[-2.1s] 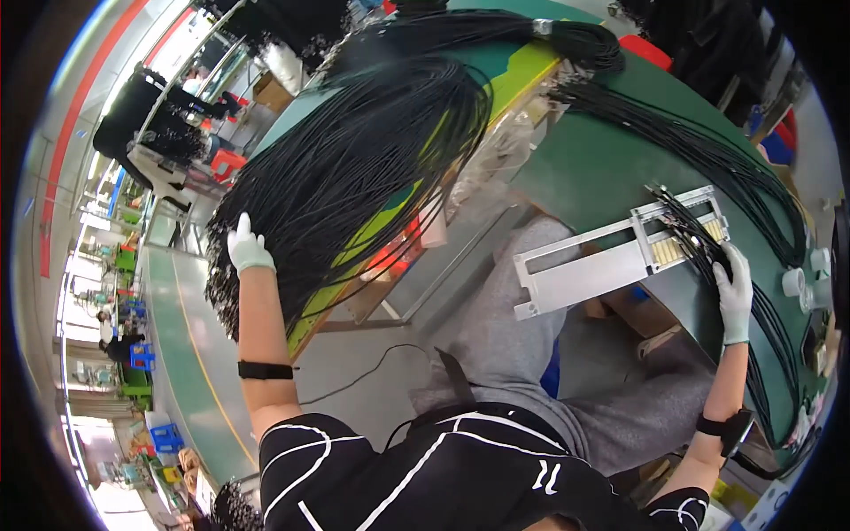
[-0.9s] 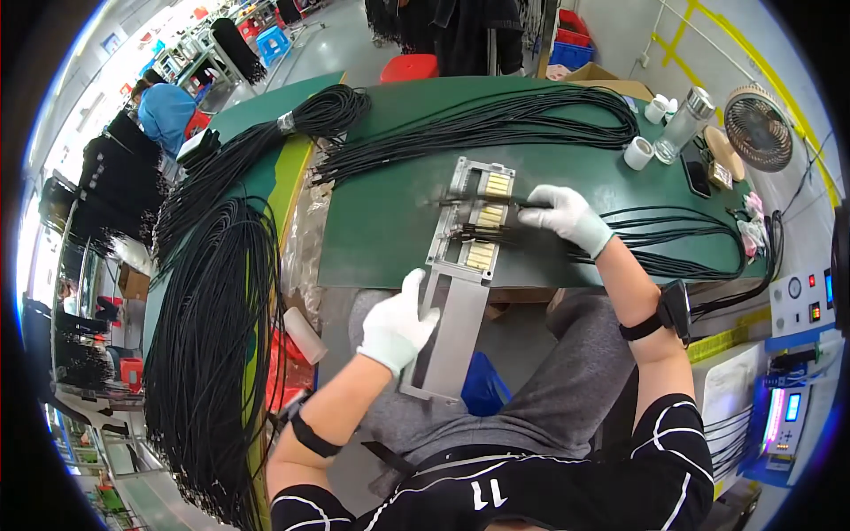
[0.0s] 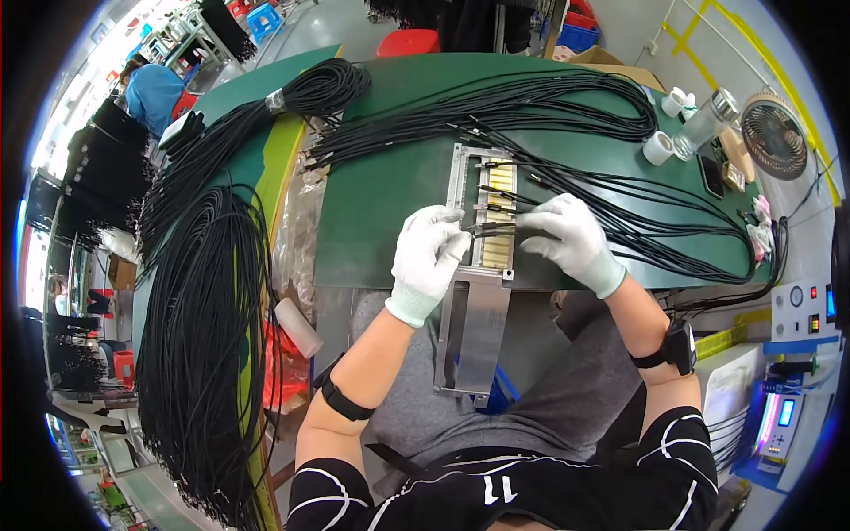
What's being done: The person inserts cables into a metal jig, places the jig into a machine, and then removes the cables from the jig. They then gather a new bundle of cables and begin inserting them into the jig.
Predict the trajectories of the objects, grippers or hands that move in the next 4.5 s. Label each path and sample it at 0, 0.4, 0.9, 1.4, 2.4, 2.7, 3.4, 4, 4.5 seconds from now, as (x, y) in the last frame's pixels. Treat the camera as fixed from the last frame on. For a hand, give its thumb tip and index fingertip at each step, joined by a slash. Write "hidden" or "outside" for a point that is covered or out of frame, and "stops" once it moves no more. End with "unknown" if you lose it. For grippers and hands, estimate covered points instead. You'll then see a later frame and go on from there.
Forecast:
left hand: (465, 239)/(459, 236) (449, 247)/(443, 244) (439, 241)/(439, 234) (494, 279)/(490, 253) (427, 228)/(435, 225) (427, 228)/(437, 222) (487, 265)/(482, 251) (456, 234)/(443, 233) (448, 230)/(438, 230)
right hand: (526, 243)/(525, 225) (513, 259)/(514, 250) (515, 268)/(524, 266) (520, 241)/(528, 233) (517, 247)/(515, 239) (516, 243)/(515, 235) (532, 218)/(534, 208) (507, 249)/(513, 238) (516, 248)/(520, 244)

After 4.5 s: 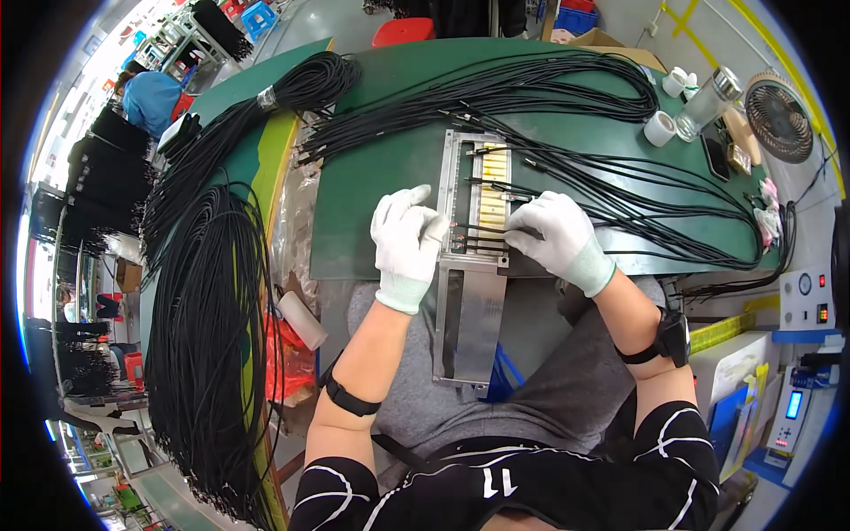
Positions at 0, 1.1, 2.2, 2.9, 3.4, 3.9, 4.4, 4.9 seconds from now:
left hand: (444, 217)/(434, 218) (489, 241)/(484, 225) (433, 207)/(438, 206) (489, 237)/(486, 215) (472, 213)/(458, 214) (446, 205)/(437, 205) (467, 213)/(465, 201) (472, 217)/(462, 204)
right hand: (515, 234)/(519, 230) (535, 200)/(540, 192) (522, 225)/(527, 220) (528, 197)/(534, 191) (498, 218)/(504, 207) (517, 215)/(519, 209) (517, 217)/(522, 212) (522, 198)/(531, 187)

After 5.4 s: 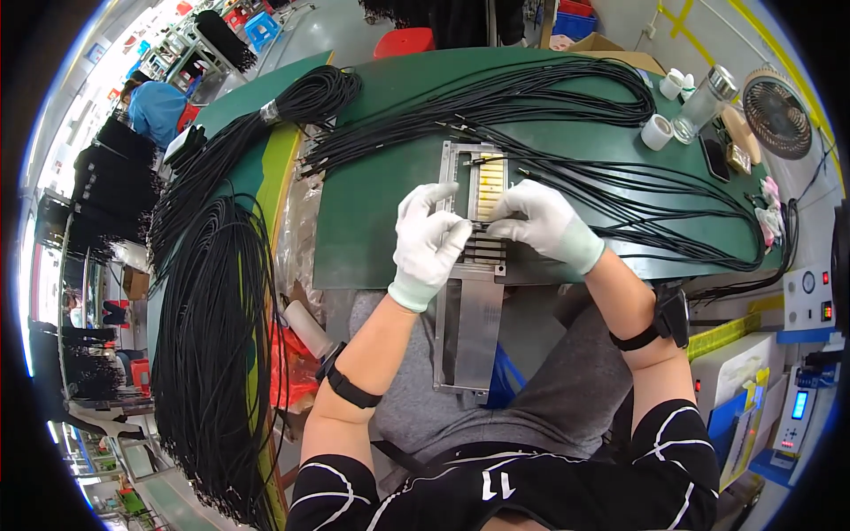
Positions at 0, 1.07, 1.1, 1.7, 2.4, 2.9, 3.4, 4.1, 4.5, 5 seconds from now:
left hand: (466, 227)/(460, 224) (431, 208)/(427, 204) (431, 208)/(428, 204) (473, 224)/(472, 208) (474, 216)/(465, 209) (459, 208)/(454, 210) (434, 197)/(431, 196) (480, 224)/(478, 204) (479, 230)/(475, 217) (457, 214)/(450, 217)
right hand: (492, 235)/(496, 219) (525, 218)/(530, 213) (526, 219)/(530, 213) (518, 223)/(522, 217) (486, 222)/(487, 209) (501, 218)/(503, 205) (509, 203)/(514, 197) (510, 183)/(515, 172) (530, 174)/(536, 167) (491, 221)/(490, 209)

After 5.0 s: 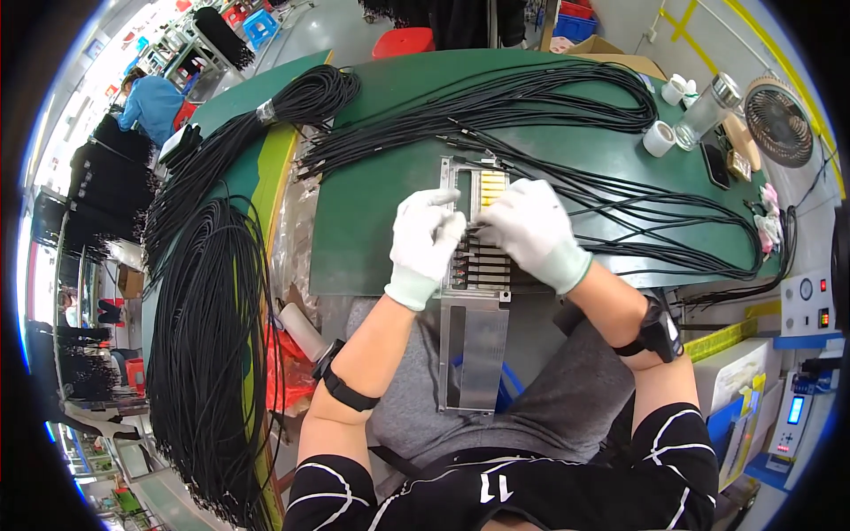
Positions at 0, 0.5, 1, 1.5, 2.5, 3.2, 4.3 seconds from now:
left hand: (460, 220)/(452, 222) (443, 208)/(440, 206) (476, 224)/(475, 204) (476, 223)/(472, 213) (440, 197)/(434, 196) (491, 228)/(492, 205) (445, 194)/(441, 191)
right hand: (495, 228)/(494, 216) (527, 220)/(530, 215) (522, 220)/(522, 212) (543, 179)/(549, 172) (520, 215)/(522, 208) (522, 206)/(531, 197) (518, 203)/(519, 198)

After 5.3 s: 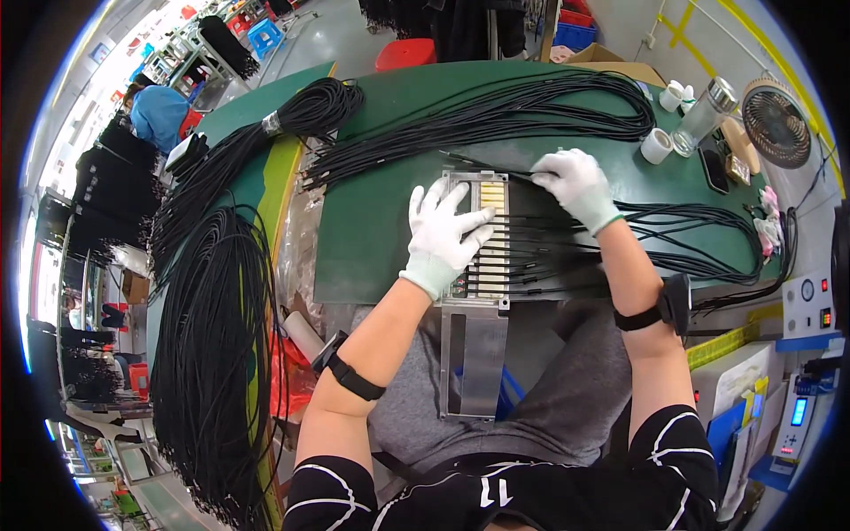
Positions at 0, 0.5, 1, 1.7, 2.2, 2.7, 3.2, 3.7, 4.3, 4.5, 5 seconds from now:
left hand: (488, 232)/(489, 213) (457, 197)/(448, 194) (462, 210)/(456, 205) (442, 199)/(437, 198) (456, 202)/(455, 192) (487, 223)/(485, 205) (469, 205)/(462, 202) (454, 197)/(450, 194) (438, 192)/(434, 185) (441, 196)/(439, 187) (482, 214)/(479, 196)
right hand: (537, 179)/(541, 171) (543, 197)/(543, 193) (514, 203)/(514, 192) (517, 206)/(519, 198) (517, 202)/(519, 198) (527, 175)/(532, 171) (496, 206)/(499, 195) (510, 204)/(513, 195) (520, 197)/(525, 193) (524, 199)/(529, 196) (519, 201)/(521, 198)

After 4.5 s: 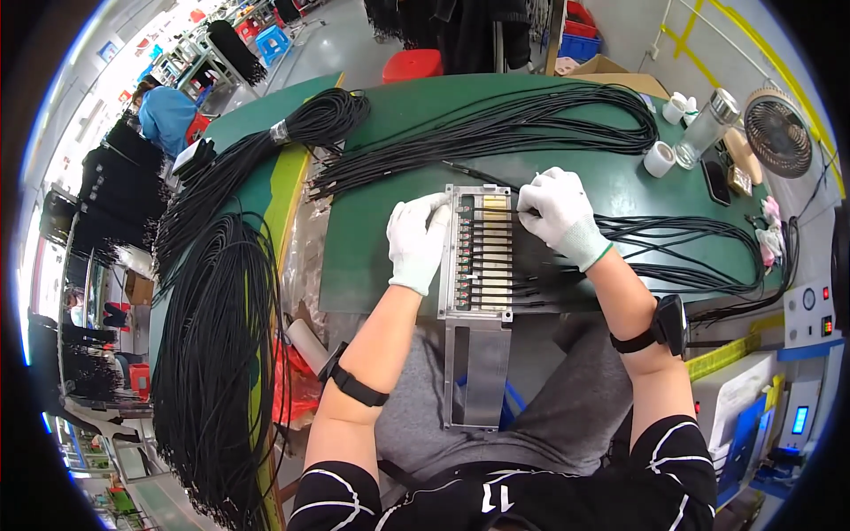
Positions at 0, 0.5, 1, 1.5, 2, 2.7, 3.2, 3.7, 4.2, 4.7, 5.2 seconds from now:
left hand: (444, 209)/(442, 199) (484, 228)/(481, 209) (480, 216)/(471, 200) (473, 214)/(468, 211) (435, 196)/(431, 194) (448, 200)/(448, 193) (482, 208)/(478, 185) (475, 211)/(467, 196) (471, 207)/(468, 206) (448, 196)/(452, 198) (442, 190)/(441, 189)
right hand: (526, 213)/(530, 209) (521, 215)/(524, 211) (535, 184)/(536, 178) (488, 217)/(492, 205) (512, 210)/(513, 203) (524, 201)/(526, 197) (519, 202)/(522, 200) (525, 190)/(526, 180) (486, 215)/(487, 200) (517, 200)/(516, 188) (520, 194)/(521, 188)

